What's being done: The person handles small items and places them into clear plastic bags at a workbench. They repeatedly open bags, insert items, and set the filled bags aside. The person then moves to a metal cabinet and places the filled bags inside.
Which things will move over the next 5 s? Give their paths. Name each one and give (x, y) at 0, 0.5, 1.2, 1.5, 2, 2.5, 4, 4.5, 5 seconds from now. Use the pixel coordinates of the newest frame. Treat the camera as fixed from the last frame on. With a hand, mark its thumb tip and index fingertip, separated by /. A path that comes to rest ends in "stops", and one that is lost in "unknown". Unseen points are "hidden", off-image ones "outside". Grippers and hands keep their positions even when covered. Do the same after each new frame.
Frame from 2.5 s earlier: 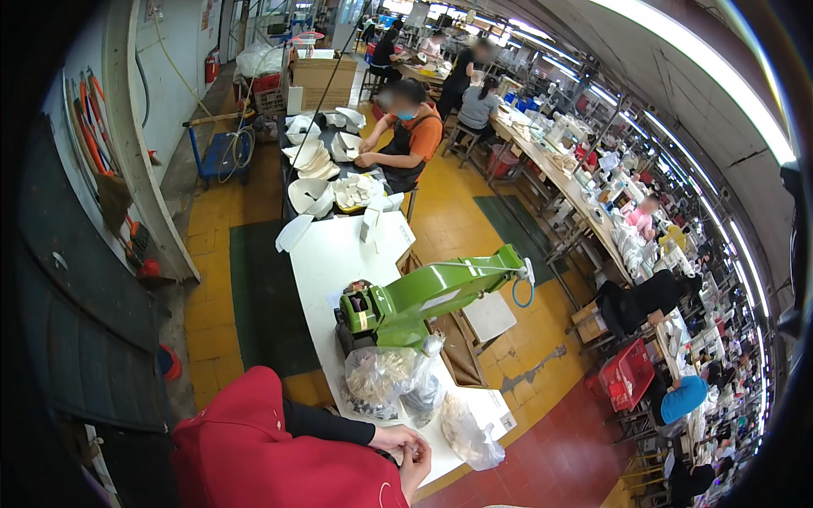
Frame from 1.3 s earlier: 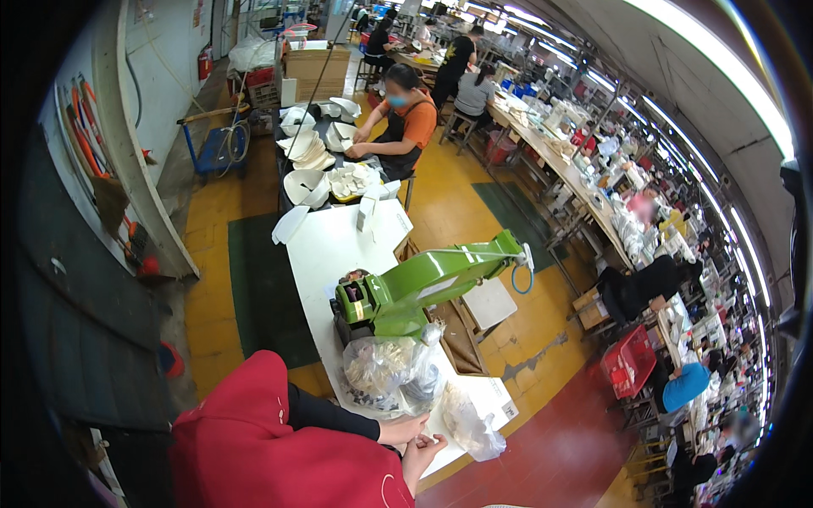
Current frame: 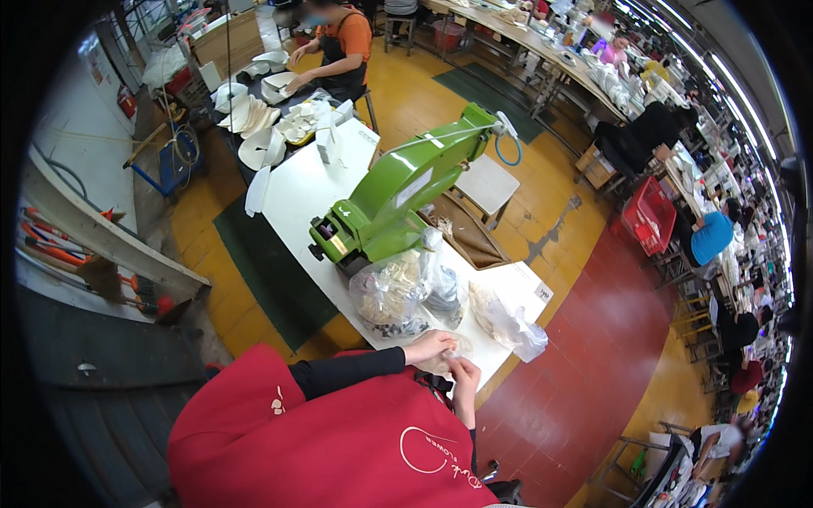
small clear bag of cream pieces: (440, 354) (460, 346) (469, 360) (469, 362) (472, 369) (460, 368) (427, 270) (400, 276) (400, 276)
large clear bag of cream strips: (387, 290) (387, 290) (387, 290) (387, 290) (387, 290) (387, 290) (349, 292) (402, 364) (413, 370)
left hand: (455, 347)/(452, 347) (485, 371)/(500, 354) (456, 387)/(475, 327) (462, 369)/(475, 330) (463, 371)/(478, 358) (461, 387)/(478, 363) (329, 314)/(316, 267) (429, 368)/(450, 313) (438, 373)/(459, 329)
right hand: (452, 359)/(447, 369) (442, 373)/(509, 344) (452, 381)/(496, 343) (455, 382)/(500, 344) (450, 386)/(501, 351) (431, 385)/(486, 340) (410, 292)/(427, 260) (431, 387)/(467, 303) (440, 384)/(454, 345)

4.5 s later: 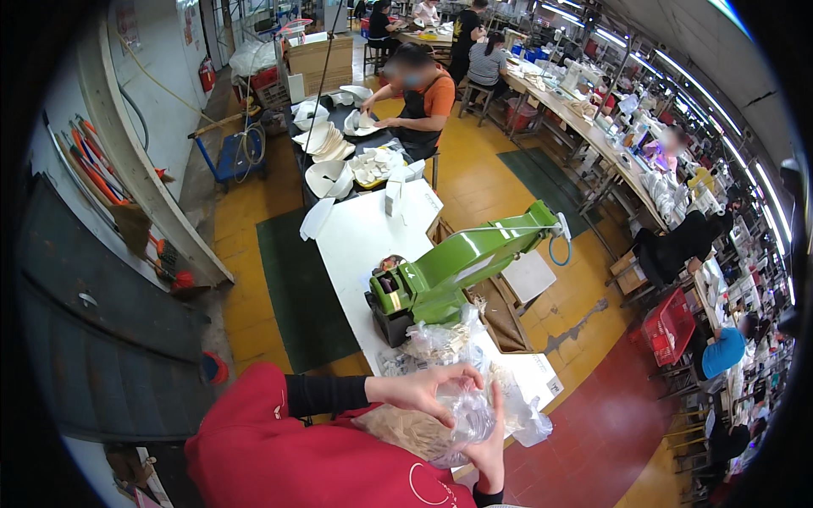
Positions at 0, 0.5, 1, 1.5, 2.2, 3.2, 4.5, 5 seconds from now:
large clear bag of cream strips: (426, 420) (431, 429) (428, 435) (430, 435) (428, 435) (455, 433) stops
left hand: (451, 430)/(482, 387) (455, 436)/(483, 402) (457, 427)/(476, 398) (463, 422)/(478, 397) (460, 421)/(477, 383) (451, 433)/(458, 422) (459, 427)/(455, 425) (461, 422)/(464, 420)
right hand: (447, 446)/(494, 381) (450, 446)/(471, 415) (449, 442)/(465, 416) (452, 439)/(465, 419) (455, 436)/(467, 418) (454, 450)/(493, 419) (462, 441)/(488, 422) (464, 434)/(485, 421)

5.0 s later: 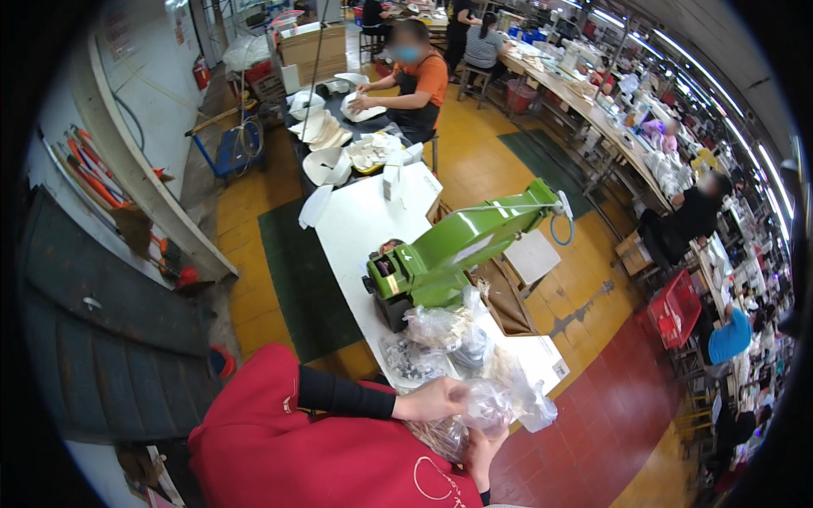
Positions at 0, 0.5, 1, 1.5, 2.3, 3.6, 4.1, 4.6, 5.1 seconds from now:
large clear bag of cream strips: (462, 419) (446, 415) (448, 423) (448, 422) (445, 421) (454, 425) (457, 422) (437, 328) (432, 323)
left hand: (463, 406)/(466, 404) (453, 412)/(468, 374) (464, 413)/(475, 402) (469, 399)/(470, 396) (467, 398)/(473, 397) (463, 439)/(468, 428) (469, 431)/(473, 422) (458, 330)/(472, 314) (460, 348)/(474, 314)
right hand: (467, 419)/(488, 404) (449, 426)/(480, 399) (455, 417)/(471, 404) (460, 408)/(472, 401) (470, 409)/(476, 400) (475, 419)/(472, 426) (481, 415)/(472, 421) (512, 424)/(539, 411) (538, 427)/(557, 417)

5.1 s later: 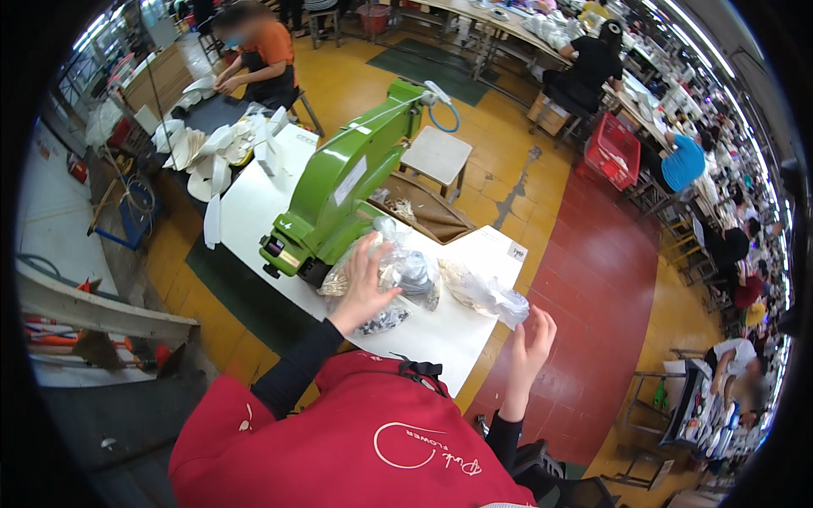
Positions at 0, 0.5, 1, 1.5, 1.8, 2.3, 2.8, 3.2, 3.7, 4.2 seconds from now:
loose clear bag with a few cream pieces: (483, 292) (480, 293) (487, 308) (497, 301) (485, 306) (478, 313) (487, 304) (484, 308) (482, 319) (478, 324)
left hand: (397, 283)/(390, 244) (484, 306)/(487, 302) (461, 301)/(453, 294) (453, 303)/(456, 305) (458, 318)/(460, 322) (457, 348)/(455, 349) (443, 311)/(452, 300) (444, 304)/(443, 301) (423, 321)/(420, 306) (409, 323)/(415, 317)
right hand: (517, 326)/(531, 309) (502, 320)/(504, 315) (531, 320)/(526, 315) (579, 303)/(580, 296) (509, 336)/(506, 332) (463, 299)/(457, 283) (464, 286)/(458, 269) (456, 285)/(459, 269) (461, 284)/(457, 277) (468, 299)/(463, 292)

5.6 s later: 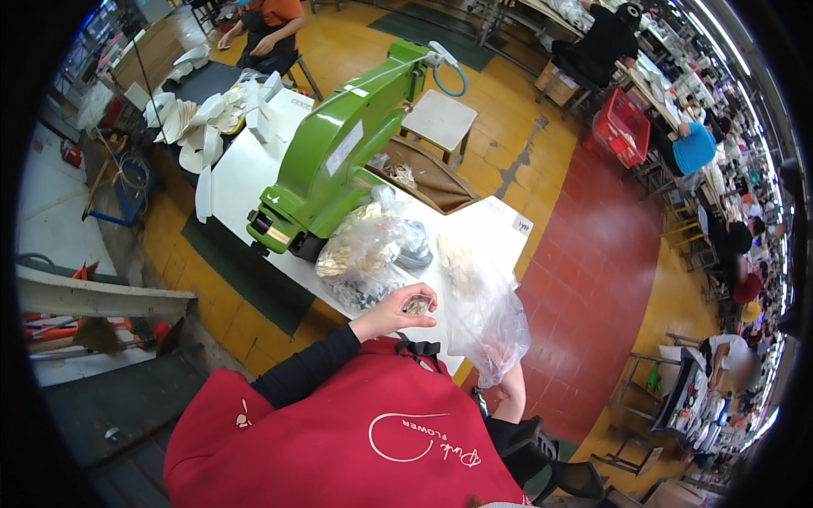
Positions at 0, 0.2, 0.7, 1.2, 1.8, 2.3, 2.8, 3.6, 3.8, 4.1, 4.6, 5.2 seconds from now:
loose clear bag with a few cream pieces: (481, 306) (481, 304) (479, 305) (481, 273) (476, 261) (458, 260) (458, 260) (477, 269) (487, 278) (482, 280) (491, 291) (485, 294)
small bundle of cream pieces: (415, 306) (419, 308) (426, 318) (440, 350) (427, 277) (440, 296) (428, 309) hidden hidden hidden hidden hidden
left hand: (434, 323)/(434, 309) (434, 327)/(435, 310) (437, 338)/(442, 322) (452, 363)/(461, 352) (440, 296)/(446, 279) (456, 317)/(466, 290) (443, 332)/(449, 312) (419, 296)/(420, 286) (415, 295)/(418, 284) (408, 289)/(410, 279) (489, 299)/(494, 283) (460, 283)/(485, 266)
right hand: (489, 346)/(483, 341) (519, 355)/(511, 353) (490, 346)/(487, 336) (449, 242)/(456, 242) (469, 272)/(460, 264) (457, 298)/(450, 287) (476, 310)/(474, 295) (463, 276)/(465, 269) (467, 283)/(470, 278) (475, 275)/(476, 269) (486, 286)/(486, 280) (490, 303)/(495, 294)

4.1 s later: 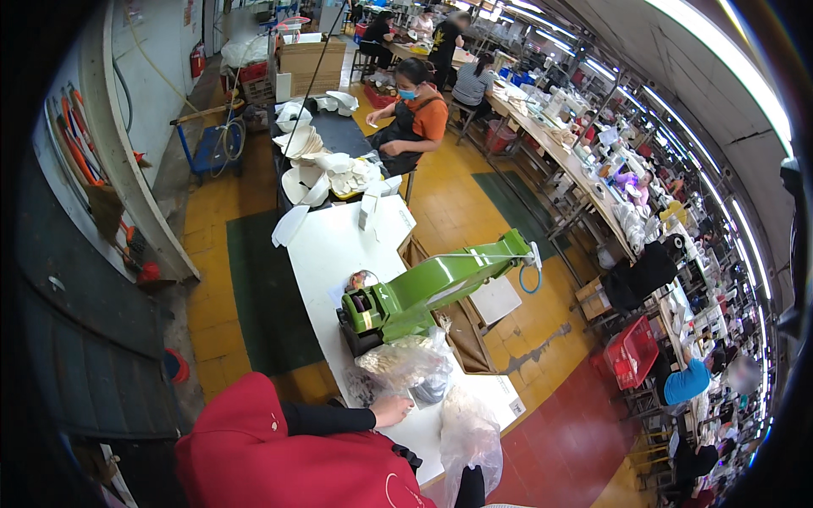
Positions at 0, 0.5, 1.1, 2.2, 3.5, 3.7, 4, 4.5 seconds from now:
loose clear bag with a few cream pieces: (469, 434) (476, 444) (473, 444) (454, 437) (458, 429) (457, 431) (459, 433) (442, 438)
left hand: (409, 413)/(414, 406) (475, 448)/(484, 438) (454, 428)/(480, 425) (440, 437)/(446, 432) (442, 438)/(444, 439) (444, 436)/(445, 437) (447, 438)/(447, 439) (441, 425)/(436, 424)
right hand: (464, 429)/(466, 425) (468, 440)/(470, 436) (473, 452)/(478, 447) (441, 444)/(450, 439) (443, 441)/(448, 440) (445, 441)/(449, 441) (448, 442)/(452, 440) (439, 436)/(441, 436)

